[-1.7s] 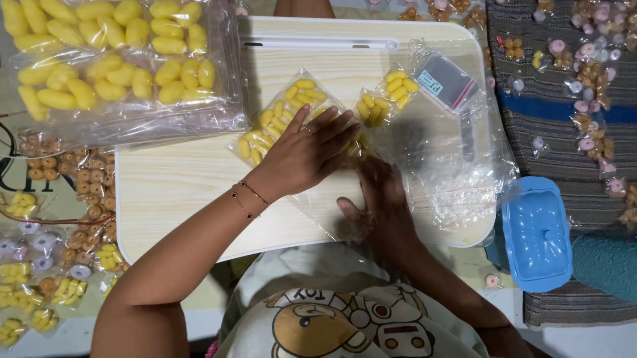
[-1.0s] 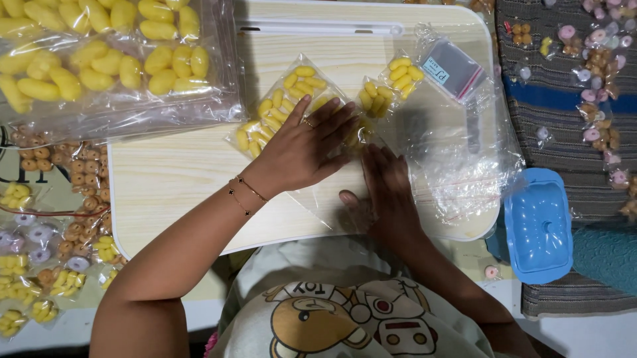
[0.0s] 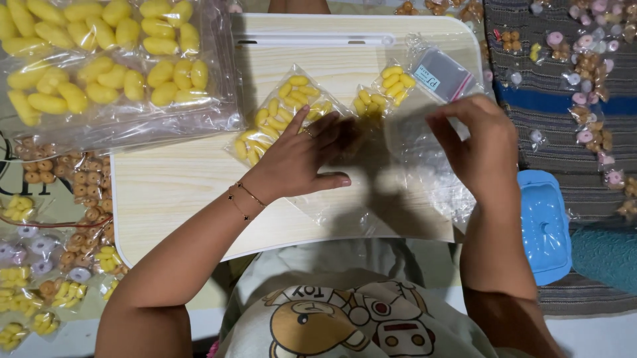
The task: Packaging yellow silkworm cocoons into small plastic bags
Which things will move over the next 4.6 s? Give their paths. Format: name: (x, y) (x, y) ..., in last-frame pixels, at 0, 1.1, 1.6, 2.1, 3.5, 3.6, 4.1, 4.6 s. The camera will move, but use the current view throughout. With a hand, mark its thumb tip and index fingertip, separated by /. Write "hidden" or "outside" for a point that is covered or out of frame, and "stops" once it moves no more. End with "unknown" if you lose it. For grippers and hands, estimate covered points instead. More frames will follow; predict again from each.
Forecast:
small clear packet of yellow cocoons: (369, 104) (369, 104) (371, 105) (372, 105) (351, 130) (353, 133) (357, 137) (354, 133)
left hand: (348, 182)/(356, 138) (349, 181)/(358, 136) (346, 179)/(355, 136) (346, 178)/(353, 137) (341, 149)/(347, 140) (343, 152)/(347, 145) (341, 153)/(343, 153) (335, 153)/(335, 152)
right hand: (430, 121)/(433, 119) (378, 112)/(383, 91) (378, 114)/(382, 91) (379, 113)/(382, 92) (377, 186)/(377, 182) (378, 203)/(376, 194) (390, 141)/(390, 117) (369, 135)/(364, 120)

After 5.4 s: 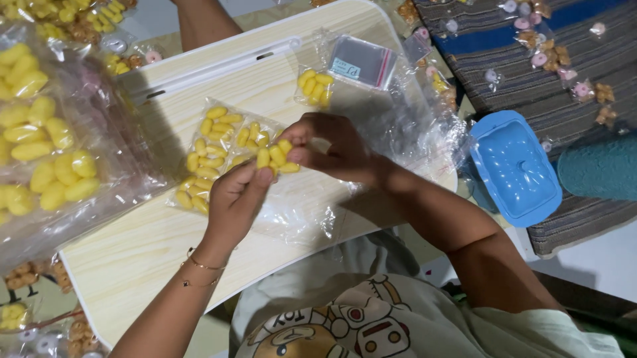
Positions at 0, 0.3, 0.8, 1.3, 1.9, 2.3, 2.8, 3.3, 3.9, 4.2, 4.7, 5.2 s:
small clear packet of yellow cocoons: (278, 157) (273, 155) (270, 158) (265, 156) (294, 99) (282, 106) (281, 106) (290, 104) (285, 106) (281, 104) (395, 165) (356, 190)
left hand: (265, 174)/(273, 180) (267, 169)/(271, 166) (274, 172)/(269, 166) (260, 167)/(259, 162) (273, 172)/(274, 145) (275, 175)/(275, 142) (277, 174)/(276, 140) (278, 177)/(276, 142) (279, 179)/(279, 144) (279, 176)/(278, 141) (275, 174)/(282, 145) (319, 212)/(311, 173)
right hand: (289, 157)/(286, 143) (292, 148)/(293, 145) (287, 158)/(291, 147) (289, 161)/(294, 152) (321, 95)/(322, 108) (306, 105)/(308, 110) (303, 108)/(304, 112) (299, 110)/(301, 113) (295, 113)/(297, 117) (297, 110)/(294, 111) (419, 162)/(422, 167) (382, 185)/(381, 187)

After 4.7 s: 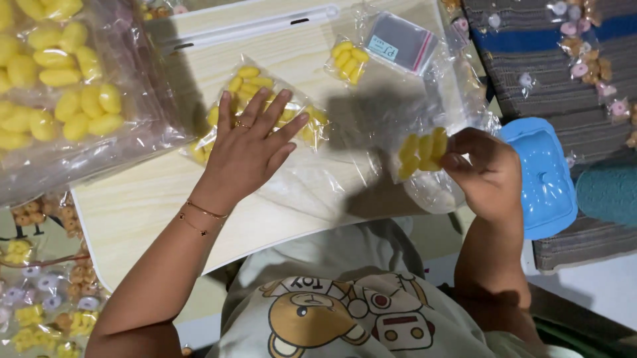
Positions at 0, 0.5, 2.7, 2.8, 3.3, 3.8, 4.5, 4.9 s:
small clear packet of yellow cocoons: (423, 152) (376, 174) (346, 190) (346, 190) (348, 189) (332, 195) (318, 195) (291, 192)
left hand: (295, 146)/(306, 117) (333, 191)/(332, 151) (310, 175)/(299, 133) (309, 175)/(296, 136) (332, 202)/(327, 152) (327, 192)/(331, 173) (274, 159)/(281, 128) (274, 158)/(280, 131)
right hand: (446, 154)/(448, 160) (402, 173)/(400, 175) (548, 238)/(553, 221) (535, 239)/(539, 222) (380, 198)/(381, 190) (331, 211)/(329, 179) (334, 217)/(324, 192) (311, 208)/(298, 187)

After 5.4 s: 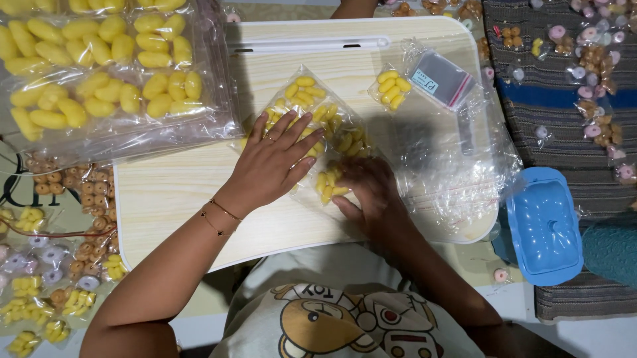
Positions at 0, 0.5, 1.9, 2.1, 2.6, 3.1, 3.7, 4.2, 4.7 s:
small clear packet of yellow cocoons: (331, 184) (330, 185) (337, 163) (344, 159) hidden hidden hidden hidden hidden
left hand: (314, 161)/(323, 133) (314, 161)/(323, 134) (332, 167)/(338, 144) (339, 165)/(341, 148) (339, 163)/(341, 148) (337, 165)/(344, 140) stops
right hand: (331, 200)/(333, 183) (340, 202)/(333, 190) (339, 198)/(329, 175) (345, 198)/(342, 172) (354, 186)/(354, 160) (343, 188)/(342, 161) (340, 196)/(337, 164) stops

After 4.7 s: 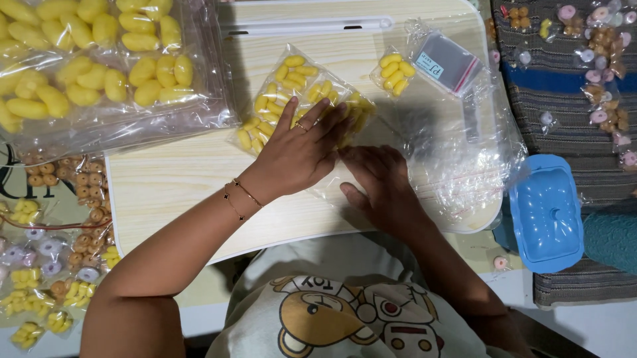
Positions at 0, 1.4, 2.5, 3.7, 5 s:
right hand: (340, 187)/(339, 155) (343, 179)/(351, 139) (417, 154)/(412, 150) (429, 154)/(421, 155) (432, 113)/(431, 101)

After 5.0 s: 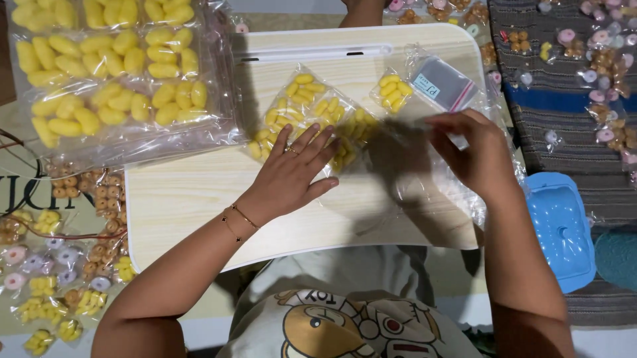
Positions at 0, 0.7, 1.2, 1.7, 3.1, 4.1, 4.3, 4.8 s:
small clear packet of yellow cocoons: (394, 92) (394, 92) (408, 103) (414, 99) (454, 188) (376, 202) (362, 199) (346, 191)
left hand: (337, 182)/(338, 145) (335, 183)/(341, 142) (341, 184)/(355, 152) (356, 207)/(365, 192) (353, 197)/(355, 194) (330, 166)/(338, 145) stops
right hand: (428, 133)/(426, 122) (396, 111)/(396, 95) (404, 114)/(406, 85) (411, 104)/(412, 84) (453, 175)/(458, 172) (384, 219)/(389, 207) (378, 225)/(378, 209) (349, 208)/(344, 186)

